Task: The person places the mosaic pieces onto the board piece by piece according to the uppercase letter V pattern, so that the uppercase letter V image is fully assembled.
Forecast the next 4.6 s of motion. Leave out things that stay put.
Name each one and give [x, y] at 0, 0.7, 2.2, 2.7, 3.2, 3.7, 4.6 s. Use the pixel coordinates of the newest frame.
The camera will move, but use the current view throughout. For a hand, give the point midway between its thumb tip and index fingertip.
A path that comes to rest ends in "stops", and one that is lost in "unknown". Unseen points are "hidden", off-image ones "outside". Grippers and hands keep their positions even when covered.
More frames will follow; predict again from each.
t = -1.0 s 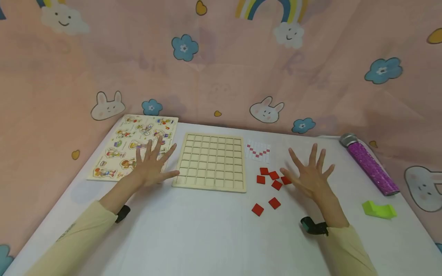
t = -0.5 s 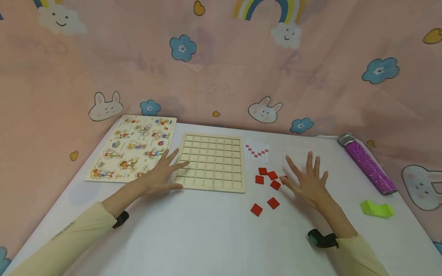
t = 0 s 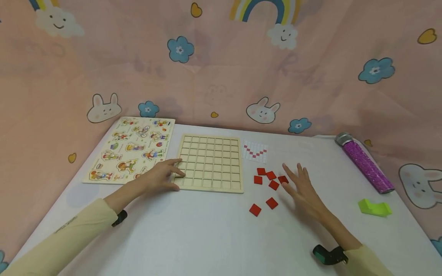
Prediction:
red square mosaic tile: [282, 179] [282, 179] [283, 181] [282, 179] [278, 178] [269, 175] [242, 170]
left hand: [189, 182] [185, 184] [181, 185] stops
right hand: [288, 174] [289, 178] [289, 178] [290, 178] [289, 175] [279, 172] [252, 168]

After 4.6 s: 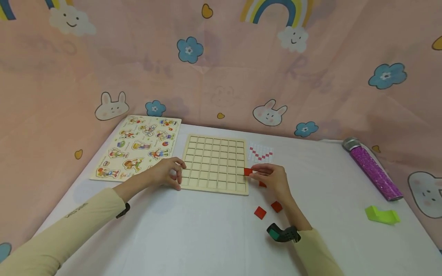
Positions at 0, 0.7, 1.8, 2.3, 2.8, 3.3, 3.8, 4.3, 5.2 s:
red square mosaic tile: [248, 172] [231, 174] [217, 175] [215, 175] stops
right hand: [258, 170] [240, 172] [226, 174] [224, 174] [223, 173] [235, 170] [268, 169] [293, 177] [285, 204]

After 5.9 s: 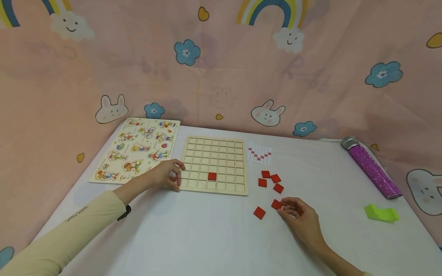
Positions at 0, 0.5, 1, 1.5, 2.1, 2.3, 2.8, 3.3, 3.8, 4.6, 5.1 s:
red square mosaic tile: [276, 205] [277, 204] [279, 202] [275, 195] [260, 186] [256, 183] [243, 176] [232, 167] [223, 167] [211, 167] [207, 167]
right hand: [285, 205] [286, 203] [289, 200] [286, 193] [271, 184] [267, 181] [254, 174] [242, 165] [233, 164] [220, 164] [216, 165]

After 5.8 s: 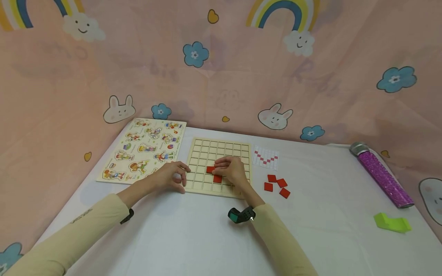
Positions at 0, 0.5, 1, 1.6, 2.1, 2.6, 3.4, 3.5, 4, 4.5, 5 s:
red square mosaic tile: [265, 217] [265, 217] [265, 217] [265, 217] [265, 217] [265, 217] [266, 216] [266, 216] [264, 202] [248, 180] [232, 171]
right hand: [220, 167] [220, 167] [235, 164] [268, 166] [281, 182] [279, 205] [274, 215] [275, 213] [274, 200] [259, 177] [241, 168]

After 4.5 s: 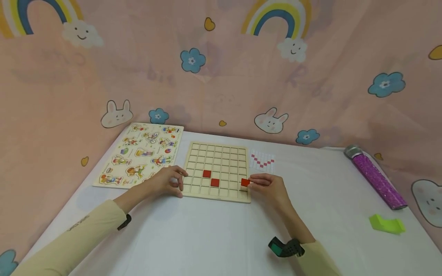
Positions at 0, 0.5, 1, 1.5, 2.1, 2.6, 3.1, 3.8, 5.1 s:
red square mosaic tile: [245, 182] [229, 174] [217, 166] [209, 165] [201, 165] stops
right hand: [256, 180] [238, 171] [227, 165] [218, 163] [210, 163] [209, 162] [223, 164] [278, 186] [292, 195]

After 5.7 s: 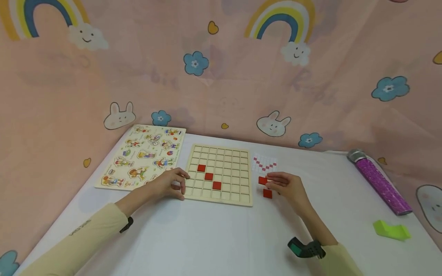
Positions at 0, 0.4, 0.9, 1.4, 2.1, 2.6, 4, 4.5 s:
red square mosaic tile: [262, 180] [228, 166] [206, 161] [198, 160] [195, 161] stops
right hand: [273, 178] [238, 164] [216, 159] [207, 158] [204, 157] [221, 157] [287, 185] [289, 185]

